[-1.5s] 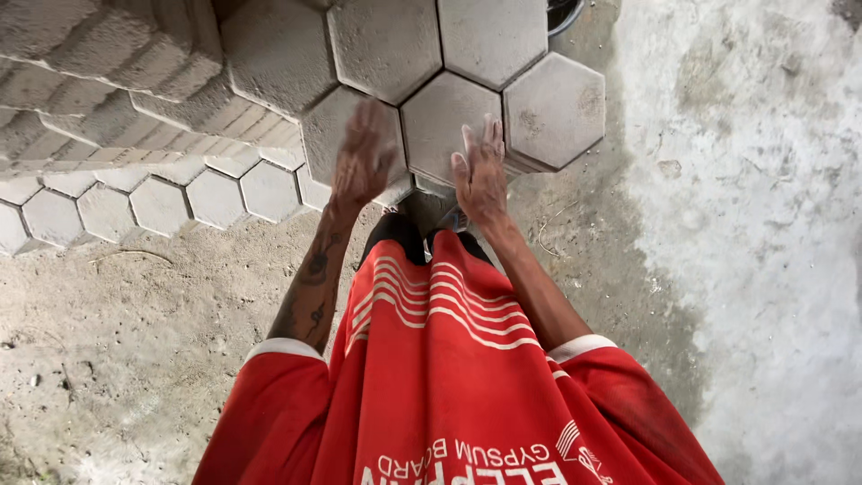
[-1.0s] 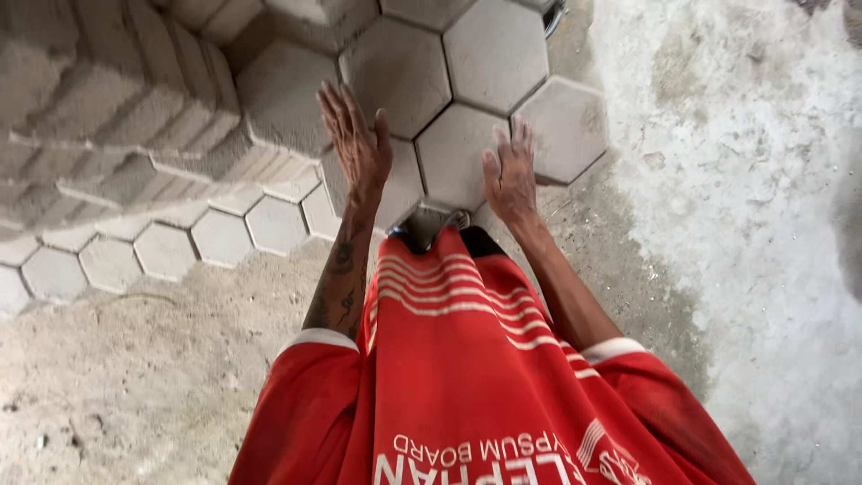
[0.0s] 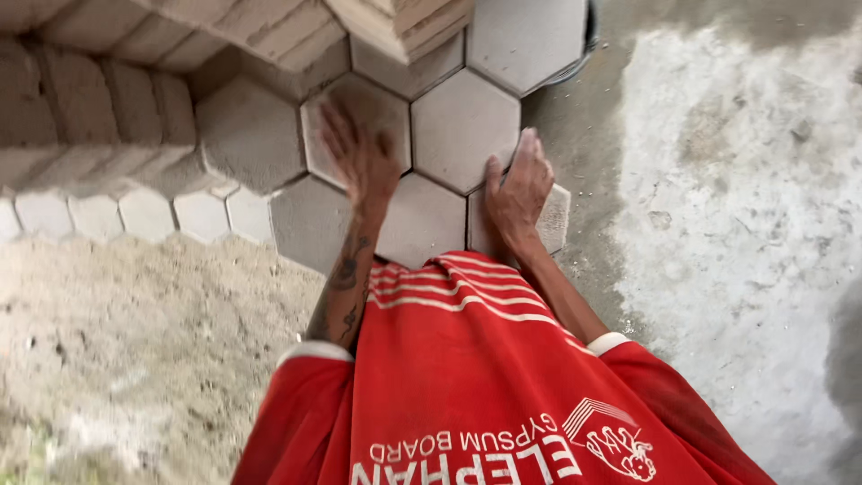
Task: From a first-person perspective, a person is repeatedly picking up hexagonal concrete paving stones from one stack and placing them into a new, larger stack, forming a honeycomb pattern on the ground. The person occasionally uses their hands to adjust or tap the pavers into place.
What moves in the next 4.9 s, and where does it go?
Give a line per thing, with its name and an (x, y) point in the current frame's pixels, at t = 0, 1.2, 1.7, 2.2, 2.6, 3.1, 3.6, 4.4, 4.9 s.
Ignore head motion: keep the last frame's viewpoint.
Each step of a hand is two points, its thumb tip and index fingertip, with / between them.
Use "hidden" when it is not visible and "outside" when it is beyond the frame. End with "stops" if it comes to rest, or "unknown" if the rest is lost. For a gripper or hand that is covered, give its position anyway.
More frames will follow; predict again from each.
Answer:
left hand: (386, 125)/(350, 97) (410, 134)/(402, 98) (431, 106)/(428, 74) (435, 98)/(435, 65) (437, 103)/(439, 68) (364, 157)/(350, 126) (350, 187)/(330, 161) (399, 201)/(385, 172) (346, 215)/(337, 188)
right hand: (495, 159)/(527, 129) (472, 93)/(493, 45) (488, 48)/(513, 1) (531, 0)/outside (493, 81)/(520, 37) (467, 165)/(495, 130) (455, 178)/(491, 149) (515, 246)/(549, 223) (422, 212)/(444, 181)

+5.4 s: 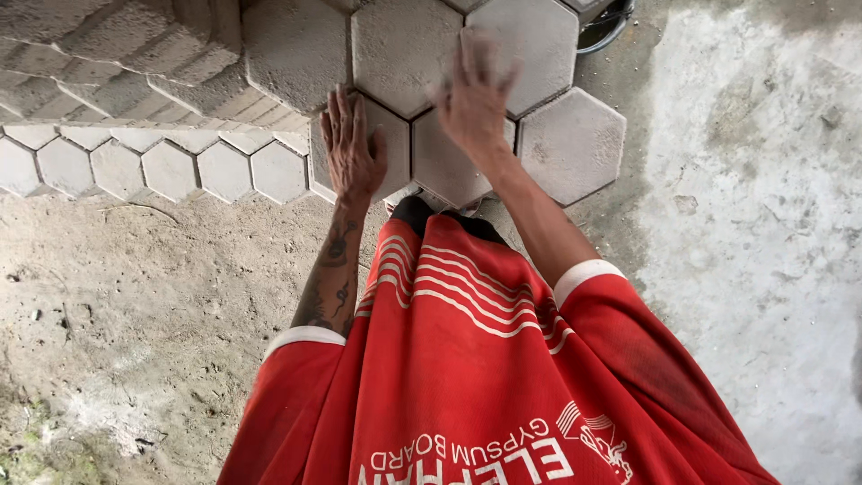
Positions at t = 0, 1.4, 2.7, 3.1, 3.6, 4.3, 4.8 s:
left hand: (380, 130)/(360, 97) (390, 103)/(368, 42) (521, 70)/(538, 40) (519, 68)/(531, 51) (435, 40)/(450, 7) (296, 93)/(287, 61) (334, 101)/(318, 68)
right hand: (429, 86)/(452, 43) (471, 165)/(504, 151) (492, 154)/(556, 129) (511, 153)/(584, 141) (474, 91)/(508, 54) (456, 86)/(506, 58) (433, 157)/(467, 139)

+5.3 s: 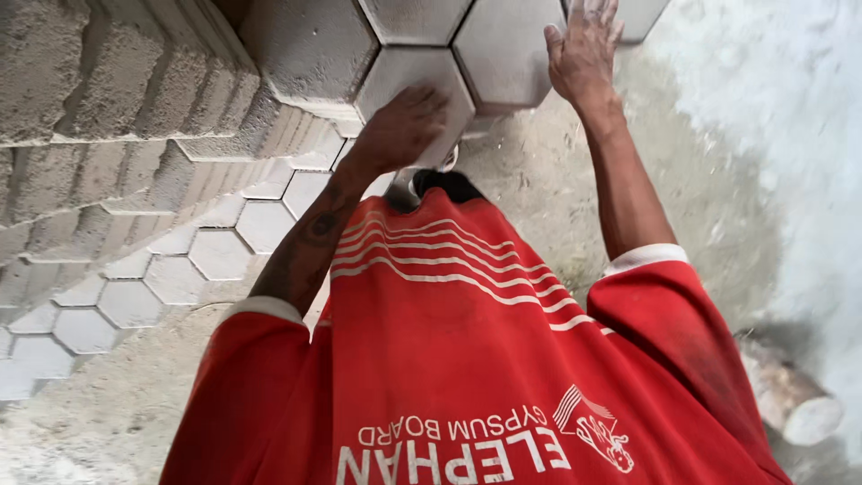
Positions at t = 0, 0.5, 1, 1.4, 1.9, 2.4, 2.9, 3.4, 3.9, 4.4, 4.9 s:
left hand: (433, 126)/(434, 91) (381, 24)/outside (439, 24)/outside outside (478, 24)/outside (499, 32)/(509, 9) (464, 10)/outside (463, 11)/outside (462, 11)/outside (476, 36)/outside (480, 37)/outside
right hand: (549, 27)/outside outside outside outside outside outside (495, 60)/outside (489, 81)/(518, 13) (514, 96)/(570, 59) (512, 111)/(553, 68) (502, 96)/(547, 54)

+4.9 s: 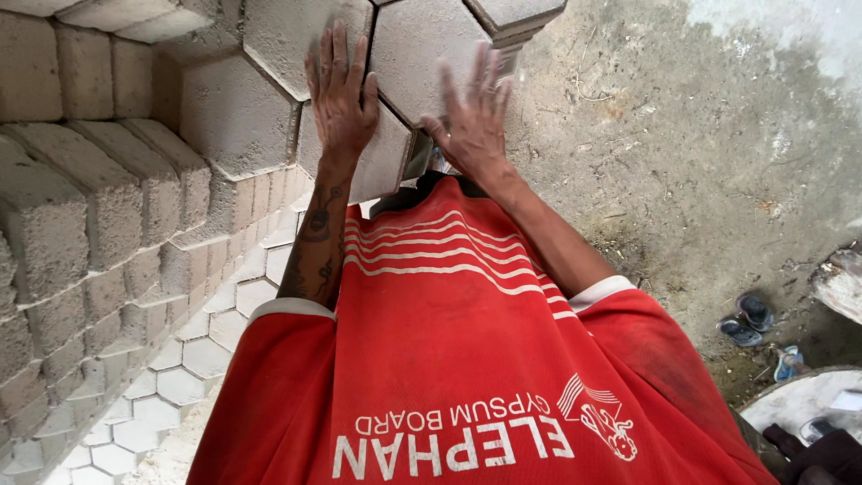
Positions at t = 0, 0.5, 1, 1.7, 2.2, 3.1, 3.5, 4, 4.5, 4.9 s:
left hand: (373, 74)/(362, 38) (368, 74)/(365, 40) (351, 123)/(332, 91) (268, 291)/(250, 269) outside outside outside outside outside outside
right hand: (420, 117)/(448, 63) (430, 95)/(483, 52) (407, 156)/(433, 108) (331, 261)/(350, 214) outside outside outside outside outside outside

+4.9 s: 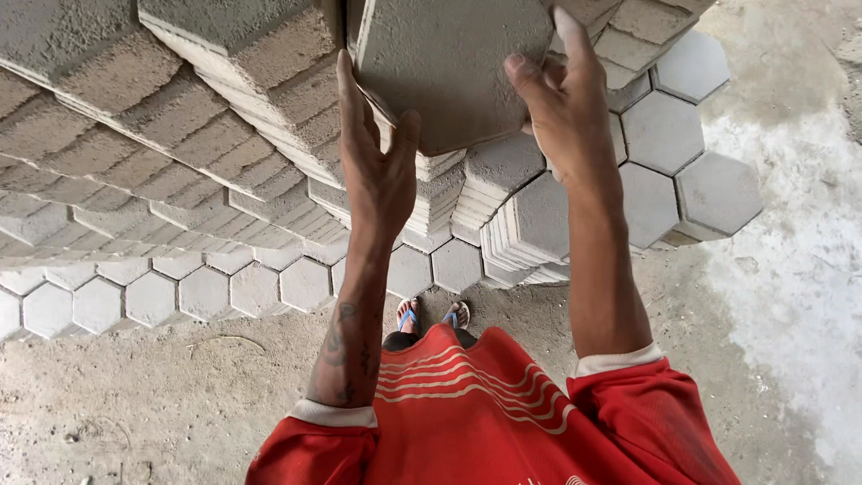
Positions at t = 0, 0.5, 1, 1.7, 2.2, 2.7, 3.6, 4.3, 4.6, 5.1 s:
gray hexagonal concrete paver: (451, 70) (455, 58) (459, 80) (460, 236) (435, 319) (454, 268) (460, 249) stops
gray hexagonal concrete paver: hidden hidden hidden hidden hidden hidden hidden (409, 32) (409, 32) (425, 51)
left hand: (410, 118)/(341, 58) (411, 113)/(352, 49) (390, 136)/(350, 53) (406, 259)/(388, 203) (413, 316)/(410, 293) (436, 266)/(426, 247) (439, 247)/(438, 244) (374, 158)/(366, 112) (352, 153)/(350, 102) (364, 115)/(334, 73)
right hand: (515, 56)/(555, 6) (522, 66)/(556, 21) (507, 103)/(547, 60) (477, 268)/(517, 257) (461, 317)/(473, 321) (472, 272)/(484, 268) (466, 270)/(472, 274) (473, 89)/(503, 78) (449, 69)/(476, 44) (505, 126)/(503, 112)

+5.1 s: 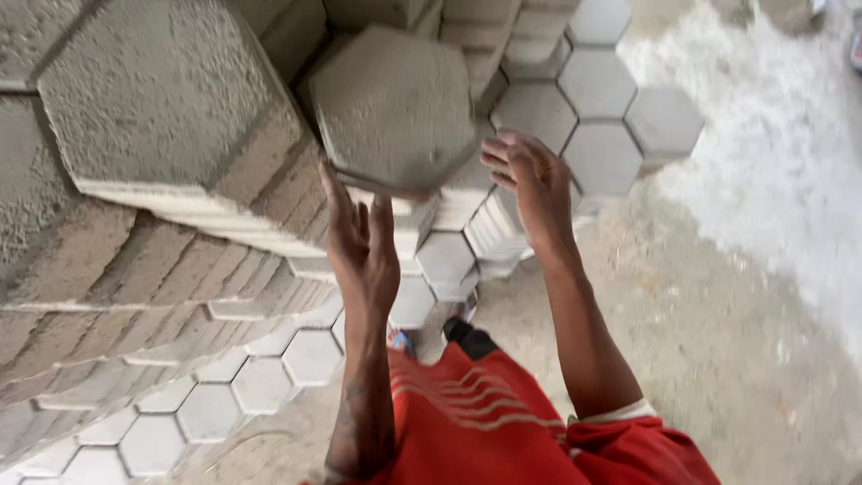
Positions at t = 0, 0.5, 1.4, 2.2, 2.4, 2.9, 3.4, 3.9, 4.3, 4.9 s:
gray hexagonal concrete paver: (395, 110) (392, 117) (411, 158) (431, 216) (455, 263) (457, 295) (449, 271) stops
left hand: (380, 203)/(321, 169) (417, 185)/(339, 178) (393, 213)/(344, 196) (375, 255)/(353, 228) (410, 293)/(392, 274) (432, 304)/(423, 296) (425, 284)/(424, 282) (430, 272)/(433, 275) (436, 271)/(431, 270) (408, 294)/(408, 285)
right hand: (507, 156)/(491, 141) (442, 66)/(446, 83) (486, 124)/(466, 109) (480, 234)/(499, 189) (486, 281)/(501, 252) (474, 291)/(485, 287) (472, 274)/(476, 278) (472, 276)/(468, 281) (479, 272)/(477, 274) (488, 242)/(488, 242)

